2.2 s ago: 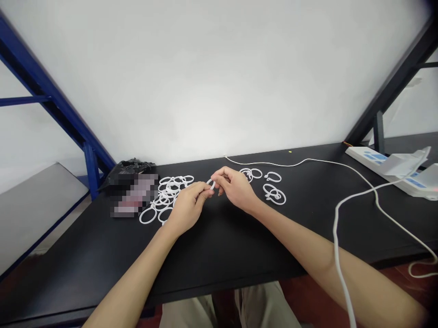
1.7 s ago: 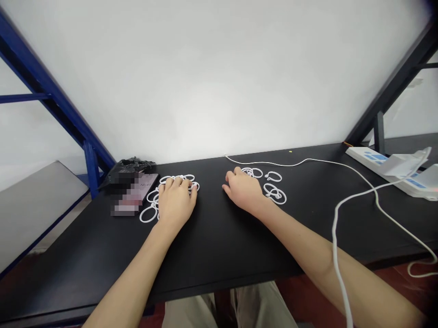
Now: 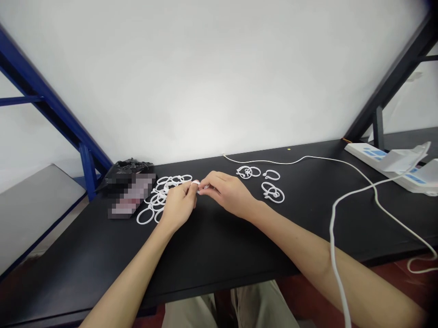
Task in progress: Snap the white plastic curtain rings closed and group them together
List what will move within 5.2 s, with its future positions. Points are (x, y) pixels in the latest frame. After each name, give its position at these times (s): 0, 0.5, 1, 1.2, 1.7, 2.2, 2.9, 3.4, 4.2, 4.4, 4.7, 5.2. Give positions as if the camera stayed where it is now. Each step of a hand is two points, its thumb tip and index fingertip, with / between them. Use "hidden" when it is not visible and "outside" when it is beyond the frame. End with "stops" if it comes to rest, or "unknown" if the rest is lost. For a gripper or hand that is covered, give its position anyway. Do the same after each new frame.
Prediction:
white plastic curtain ring: (198, 185) (200, 189) (198, 185) (183, 185) hidden hidden hidden hidden hidden hidden hidden hidden
white plastic curtain ring: hidden hidden hidden hidden hidden (209, 188) (208, 184) (207, 190) (196, 183) hidden hidden hidden
white plastic curtain ring: (244, 172) (244, 172) (244, 172) hidden hidden hidden hidden hidden hidden (217, 187) (213, 188) (201, 187)
left hand: (198, 181)/(194, 202) (201, 181)/(196, 202) (194, 179)/(197, 185) (182, 182)/(182, 184) (191, 183)/(190, 184) (211, 193)/(212, 185) (210, 192)/(210, 185) (212, 192)/(210, 186) (200, 187)/(199, 175) (205, 191)/(209, 180) (210, 194)/(213, 180) (212, 192)/(213, 177)
right hand: (202, 190)/(201, 190) (203, 187)/(201, 190) (206, 182)/(208, 173) (228, 179)/(231, 175) (228, 180)/(219, 180) (210, 177)/(201, 180) (206, 179)/(203, 181) (206, 180)/(207, 184) (222, 184)/(211, 179) (212, 188)/(199, 182) (207, 189)/(198, 185) (206, 183)/(202, 181)

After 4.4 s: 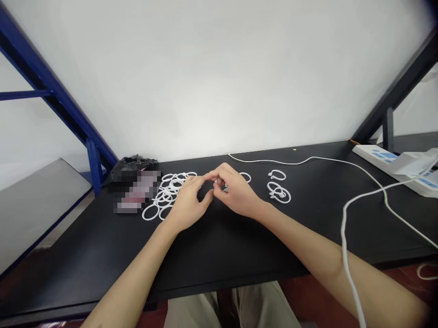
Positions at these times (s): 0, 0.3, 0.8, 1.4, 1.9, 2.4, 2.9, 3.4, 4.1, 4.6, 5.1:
white plastic curtain ring: (223, 186) (219, 186) (207, 185) (203, 176) (210, 184) (212, 187) (201, 180) hidden hidden hidden hidden
white plastic curtain ring: (244, 178) (244, 178) (244, 178) (244, 178) (242, 178) (241, 178) (240, 178) (213, 181) (208, 188) (208, 190) (204, 189)
left hand: (211, 190)/(215, 179) (216, 192)/(219, 179) (219, 190)/(219, 175) (209, 178)/(206, 169) (216, 188)/(213, 181) (216, 190)/(213, 182) (202, 189)/(199, 178) (212, 189)/(213, 169) (217, 190)/(215, 183) (216, 191)/(215, 185) (209, 193)/(209, 179)
right hand: (218, 186)/(205, 180) (214, 187)/(204, 183) (213, 181)/(208, 179) (212, 182)/(209, 182) (214, 176)/(211, 177) (215, 175)/(212, 179) (240, 180)/(238, 181) (214, 185)/(215, 183) (213, 181)/(209, 182) (213, 183)/(208, 186) (237, 164)/(240, 170)

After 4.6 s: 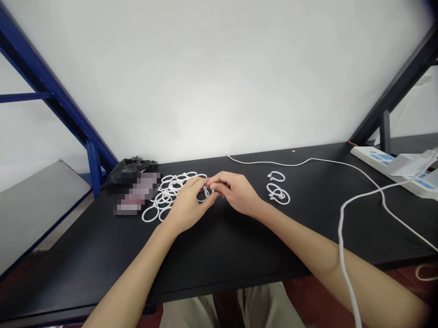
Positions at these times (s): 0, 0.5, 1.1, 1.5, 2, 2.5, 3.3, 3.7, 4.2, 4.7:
white plastic curtain ring: (277, 176) (277, 176) (277, 176) (277, 176) (253, 173) (233, 170) (211, 187) (207, 190) (205, 192) (202, 194)
left hand: (215, 192)/(214, 187) (208, 194)/(209, 181) (207, 192)/(207, 182) (207, 191)/(206, 182) (207, 191)/(208, 183) (207, 190)/(208, 179) (213, 192)/(212, 181) (215, 192)/(213, 182) (215, 193)/(215, 185) (199, 186)/(195, 176)
right hand: (212, 184)/(208, 187) (236, 165)/(240, 171) (236, 164)/(237, 173) (252, 158)/(250, 168) (247, 164)/(251, 168) (238, 175)/(234, 174) (218, 188)/(207, 188) (212, 184)/(207, 188) (212, 185)/(208, 190) (237, 177)/(241, 178)

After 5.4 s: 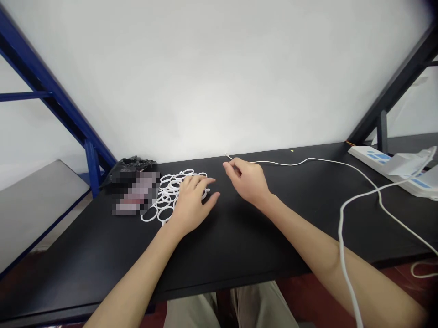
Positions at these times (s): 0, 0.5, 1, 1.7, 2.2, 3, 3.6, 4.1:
white plastic curtain ring: hidden (227, 194) (228, 200) (228, 201) (212, 196) (212, 191) (208, 179) (199, 188)
white plastic curtain ring: hidden hidden (231, 202) (232, 203) (216, 200) hidden hidden hidden
left hand: (216, 193)/(216, 183) (229, 203)/(232, 204) (222, 202)/(225, 198) (223, 202)/(224, 201) (215, 194)/(216, 194) (222, 196)/(219, 189) (210, 180)/(204, 176) (207, 181)/(203, 177)
right hand: (225, 165)/(228, 174) (228, 160)/(219, 181) (228, 159)/(219, 179) (231, 158)/(219, 179) (212, 178)/(210, 186) (213, 180)/(207, 182) (222, 180)/(222, 183) (203, 194)/(208, 187)

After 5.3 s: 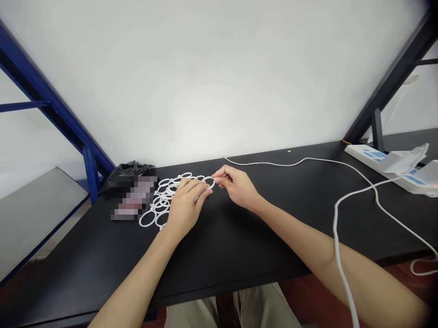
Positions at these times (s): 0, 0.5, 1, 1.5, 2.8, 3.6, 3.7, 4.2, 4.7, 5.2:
white plastic curtain ring: (207, 183) (210, 184) (209, 185) (197, 186) hidden hidden hidden hidden hidden hidden
left hand: (209, 190)/(213, 190) (211, 191)/(215, 194) (211, 191)/(213, 195) (200, 189)/(199, 184) (186, 178)/(190, 176) (202, 186)/(206, 185) (198, 185)/(202, 182) stops
right hand: (216, 179)/(214, 180) (213, 177)/(209, 177) (214, 176)/(211, 179) (217, 186)/(221, 190) (224, 180)/(210, 176) (212, 176)/(215, 198) (206, 183)/(212, 204) (202, 205)/(210, 211) (202, 205)/(211, 209) (205, 203)/(204, 212)

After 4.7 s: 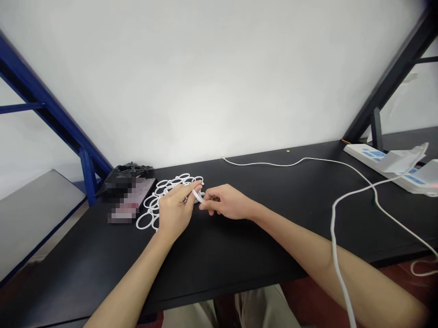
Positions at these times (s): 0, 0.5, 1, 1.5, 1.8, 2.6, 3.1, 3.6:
white plastic curtain ring: (198, 196) (199, 196) (203, 184) (184, 187) hidden hidden hidden hidden
left hand: (197, 187)/(201, 182) (198, 186)/(202, 182) (204, 190)/(206, 186) (188, 188)/(181, 186) (192, 190)/(184, 186) (192, 188)/(182, 181) (183, 188)/(181, 187) (198, 189)/(200, 190)
right hand: (199, 207)/(209, 210) (202, 205)/(202, 213) (213, 180)/(210, 190) (231, 169)/(229, 170) (237, 166)/(240, 166) (229, 181)/(233, 174) (229, 181)/(232, 175) (211, 182)/(209, 178)

